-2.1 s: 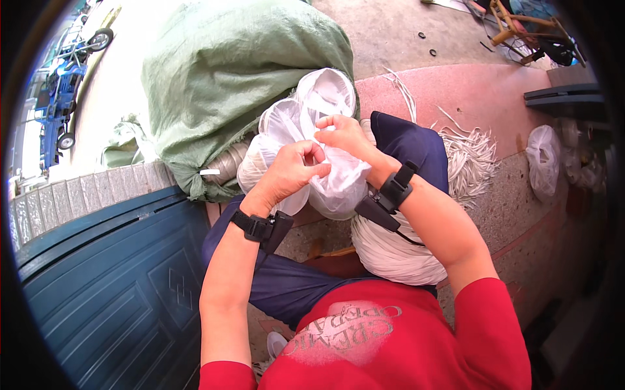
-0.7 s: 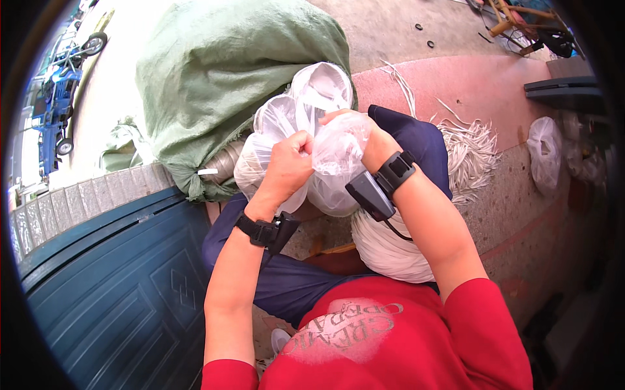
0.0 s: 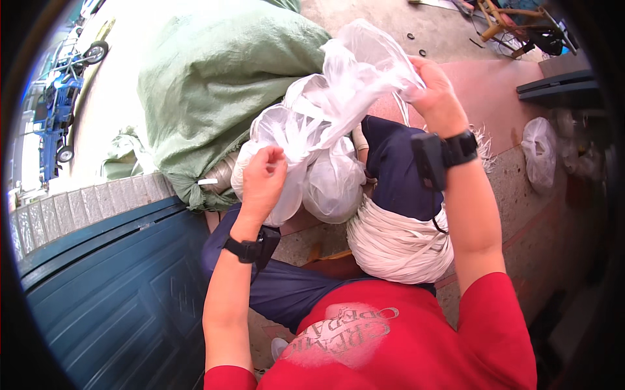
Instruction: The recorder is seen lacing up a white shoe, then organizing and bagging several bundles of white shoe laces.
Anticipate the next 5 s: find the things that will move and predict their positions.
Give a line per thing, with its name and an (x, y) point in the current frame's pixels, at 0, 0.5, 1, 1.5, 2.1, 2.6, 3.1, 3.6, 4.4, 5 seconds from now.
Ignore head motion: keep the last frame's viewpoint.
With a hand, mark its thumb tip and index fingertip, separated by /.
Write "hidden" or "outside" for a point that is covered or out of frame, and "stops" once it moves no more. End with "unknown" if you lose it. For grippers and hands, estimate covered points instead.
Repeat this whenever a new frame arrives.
translucent plastic bag of white shoe uppers: (305, 127) (304, 125) (284, 153) (283, 151) (265, 165) (263, 167) (228, 183) (221, 181) (155, 165) (251, 108)
left hand: (289, 162)/(283, 154) (294, 153)/(295, 138) (153, 160)/(165, 148) (315, 164)/(310, 144) (242, 172)/(250, 162) (183, 179)/(186, 174) (84, 194)/(88, 182) (84, 198)/(87, 179) unknown
right hand: (400, 69)/(393, 64) (431, 80)/(433, 70) (315, 162)/(307, 153) (320, 172)/(301, 155) (325, 153)/(331, 147) (403, 72)/(395, 65) outside/(459, 9) (299, 148)/(287, 100) unknown

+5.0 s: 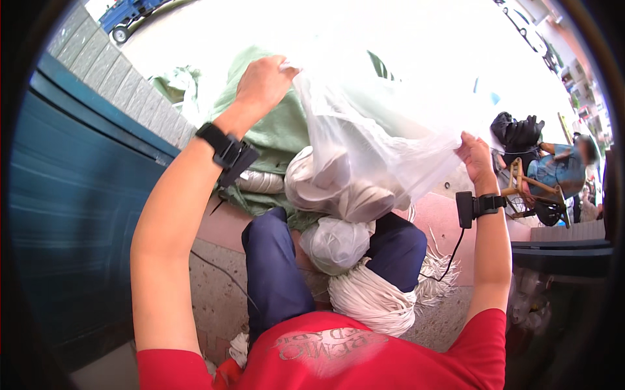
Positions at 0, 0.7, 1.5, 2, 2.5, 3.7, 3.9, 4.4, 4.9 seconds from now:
translucent plastic bag of white shoe uppers: (356, 161) (350, 170) (359, 198) (359, 236) (379, 210) (521, 325) (503, 350) outside (408, 386)
left hand: (294, 68)/(282, 68) (309, 65)/(317, 67) (299, 192)/(299, 212) (278, 206)/(292, 198) (369, 229)/(380, 221) (280, 162)/(285, 154) (306, 155)/(311, 146) (361, 180)/(365, 173) (362, 203)/(366, 195)
right hand: (463, 132)/(463, 133) (413, 134)/(407, 114) (424, 176)/(426, 176) (409, 266)/(409, 233) (366, 237)/(377, 188) (529, 324)/(538, 318) (521, 363)/(528, 361) outside (443, 372)/(444, 372)

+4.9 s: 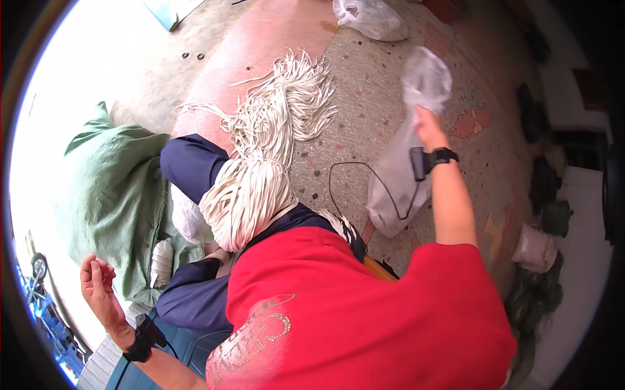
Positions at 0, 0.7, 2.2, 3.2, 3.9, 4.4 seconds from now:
translucent plastic bag of white shoe uppers: (402, 171) (370, 140) hidden hidden hidden hidden
large green woven sack: (115, 203) (115, 203) (120, 230) (100, 250) (93, 260) (88, 256)
left hand: (93, 265)/(94, 255) (120, 283)/(120, 275) (161, 286)/(156, 293) (150, 287)/(148, 285) (135, 296)/(138, 299) (134, 286)/(140, 286)
right hand: (417, 106)/(419, 105) (224, 126)/(223, 110) (150, 210)/(151, 207) (92, 238)/(94, 236) (89, 260)/(86, 265) (85, 258)/(83, 254)

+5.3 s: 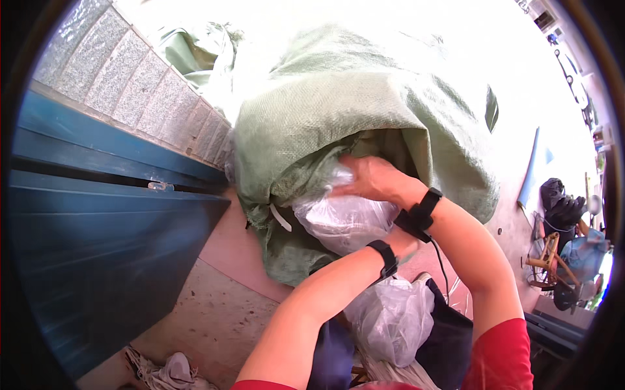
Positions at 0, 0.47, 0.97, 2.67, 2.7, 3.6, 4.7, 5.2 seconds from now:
large green woven sack: (352, 112) (377, 120) (384, 119) (358, 189) stops
knotted clear bag of stacked beige shoe uppers: (344, 219) (371, 232) (384, 221) (432, 104) (425, 107) (415, 114) stops
left hand: (431, 227)/(435, 216) (312, 209)/(286, 156) (245, 109)/(240, 97) (346, 40)/(306, 13) (352, 65)/(311, 43) (273, 314)/(272, 304) outside outside/(143, 384)
right hand: (341, 194)/(345, 164) (417, 255)/(423, 237) (488, 242)/(489, 231) (542, 128)/(532, 126) (532, 134)/(522, 132) (494, 248)/(499, 231) (491, 329)/(493, 316) (492, 335)/(494, 326)

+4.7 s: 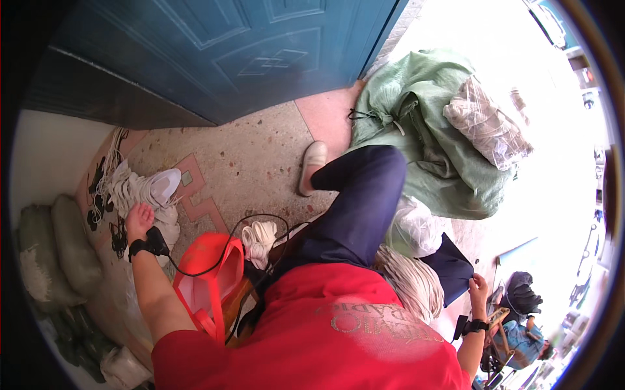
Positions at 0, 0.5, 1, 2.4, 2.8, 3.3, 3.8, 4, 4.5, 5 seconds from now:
large green woven sack: (430, 132) (430, 132) (430, 132) (430, 132) (464, 166) (480, 183) (496, 212) (496, 212) (484, 202) (484, 195)
left hand: (136, 203)/(140, 202) (153, 149)/(155, 146) (364, 95)/(360, 87) (473, 221)/(465, 209) (471, 233)/(463, 221) (468, 212)/(457, 201) (467, 214)/(458, 200) (466, 218)/(457, 201) (464, 207)/(454, 194) (461, 200)/(449, 187)
right hand: (471, 279)/(474, 273) (470, 286)/(472, 282) (486, 241)/(489, 229) (409, 197)/(409, 194) (462, 199)/(461, 199) (504, 288)/(500, 289) (481, 222)/(480, 211) (451, 201)/(435, 203) (428, 217)/(431, 201) (455, 209)/(452, 211)

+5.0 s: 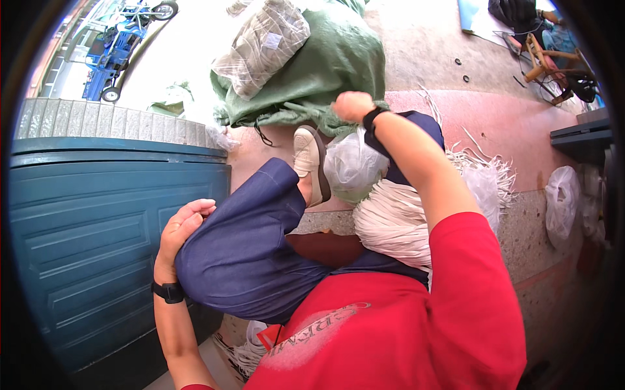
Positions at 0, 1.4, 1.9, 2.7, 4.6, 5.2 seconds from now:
large green woven sack: (322, 70) (335, 65) stops
black shoelace: hidden hidden (413, 313) (398, 318) (538, 281) (486, 270)
left hand: (198, 216)/(211, 203) (285, 149)/(290, 145) (331, 175)/(330, 168) (332, 188)/(332, 179) (525, 290)/(514, 288) (512, 225)/(502, 230)
right hand: (336, 111)/(343, 112) (527, 338)/(526, 335) (435, 316)/(433, 319) (398, 322)/(394, 330) unknown

